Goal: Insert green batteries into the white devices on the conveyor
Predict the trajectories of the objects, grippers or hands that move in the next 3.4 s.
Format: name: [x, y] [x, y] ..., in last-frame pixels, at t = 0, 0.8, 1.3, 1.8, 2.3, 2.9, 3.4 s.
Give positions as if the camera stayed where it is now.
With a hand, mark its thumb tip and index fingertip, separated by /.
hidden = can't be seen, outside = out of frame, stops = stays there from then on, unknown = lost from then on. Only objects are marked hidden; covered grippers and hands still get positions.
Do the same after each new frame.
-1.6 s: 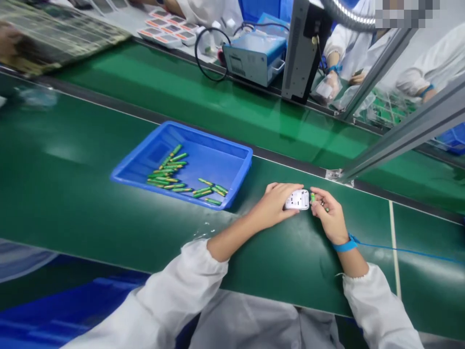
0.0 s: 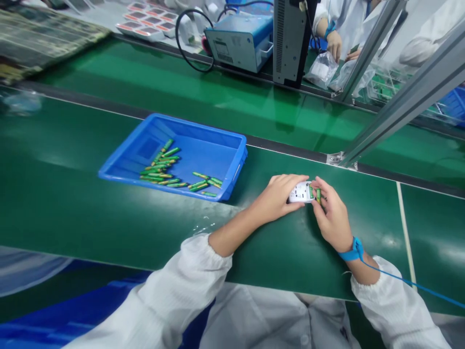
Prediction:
white device: [301, 193] [301, 192] [304, 196] [324, 204] [434, 226] hidden hidden
white device: hidden hidden hidden outside outside [456, 160] [442, 156]
bunch of green batteries: [318, 195] [310, 192] [313, 194] [329, 208] hidden hidden hidden
left hand: [303, 204]/[309, 180] [304, 204]/[308, 180] [306, 209]/[312, 185] [313, 220]/[327, 191] [310, 213]/[318, 196] [300, 211]/[313, 199] [304, 209]/[316, 200]
right hand: [315, 201]/[312, 180] [314, 204]/[305, 199] [308, 197]/[313, 179] [329, 210]/[327, 196] [439, 217]/[435, 203] [436, 159]/[452, 161] [421, 154]/[428, 152]

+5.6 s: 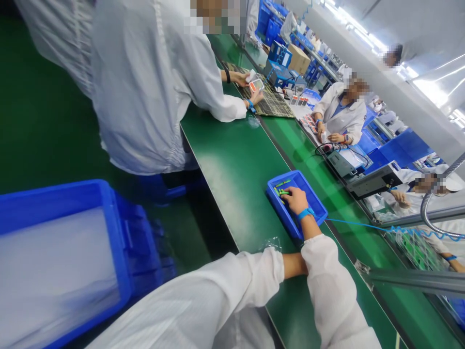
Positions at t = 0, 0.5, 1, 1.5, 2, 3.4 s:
white device: hidden hidden [350, 265] [354, 263] [355, 269] [356, 273]
bunch of green batteries: [284, 193] [335, 232] [344, 270] [336, 269] [347, 274] [336, 274]
right hand: [282, 196]/[282, 193] [332, 234]/[330, 222] [342, 271]/[340, 266] [334, 274]/[332, 264] [345, 276]/[344, 264] [336, 286]/[334, 271]

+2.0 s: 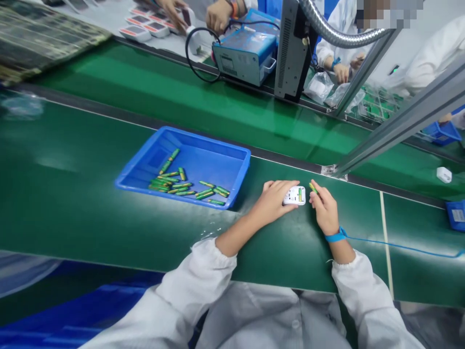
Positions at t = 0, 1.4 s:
bunch of green batteries: [313, 189] [303, 197]
right hand: [311, 193]/[308, 182] [306, 207]/[300, 196]

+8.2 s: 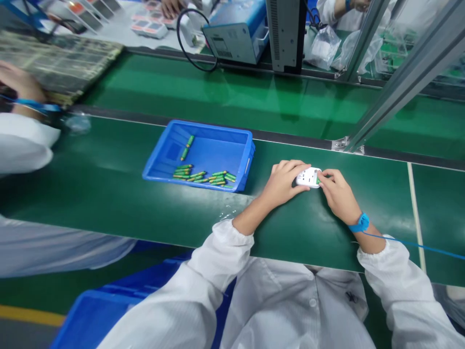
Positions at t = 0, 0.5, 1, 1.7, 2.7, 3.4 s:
white device: [307, 177] [311, 181] [310, 179] [329, 199] outside hidden
bunch of green batteries: [319, 178] [319, 178] [318, 178] [332, 196] hidden hidden
blue plastic battery tray: [202, 156] [202, 156] [202, 156] [202, 156] [213, 158] [216, 171]
left hand: [310, 188]/[311, 168] [313, 193]/[311, 173] [313, 192]/[312, 172] [322, 204]/[328, 183] [173, 153]/[167, 137] [162, 170]/[170, 170]
right hand: [321, 184]/[312, 175] [318, 182]/[318, 173] [319, 195]/[311, 183] [329, 198]/[320, 185] [278, 202]/[273, 177] [238, 205]/[232, 193]

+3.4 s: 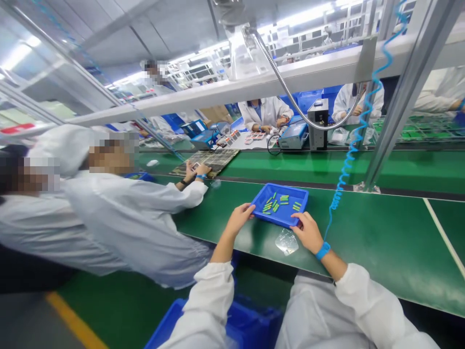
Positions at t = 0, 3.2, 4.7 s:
blue plastic battery tray: [280, 205] [259, 207] [259, 207]
left hand: [256, 204]/[255, 206] [272, 158]/[283, 157] [303, 161]/[300, 167]
right hand: [292, 226]/[289, 217] [344, 186]/[331, 184] [338, 192]/[333, 191]

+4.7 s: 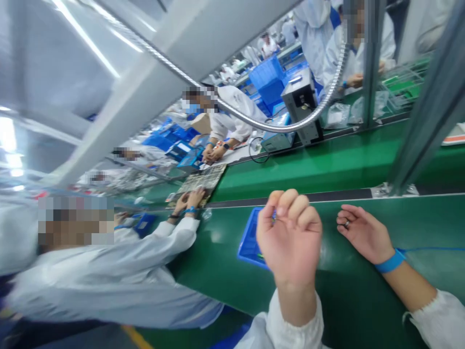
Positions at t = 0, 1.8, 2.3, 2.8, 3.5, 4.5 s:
right hand: [355, 209]/[345, 207] [347, 204]/[339, 210] [344, 206]/[338, 211] [342, 207]/[340, 214] [328, 211]/[336, 219] [325, 254]/[348, 263]

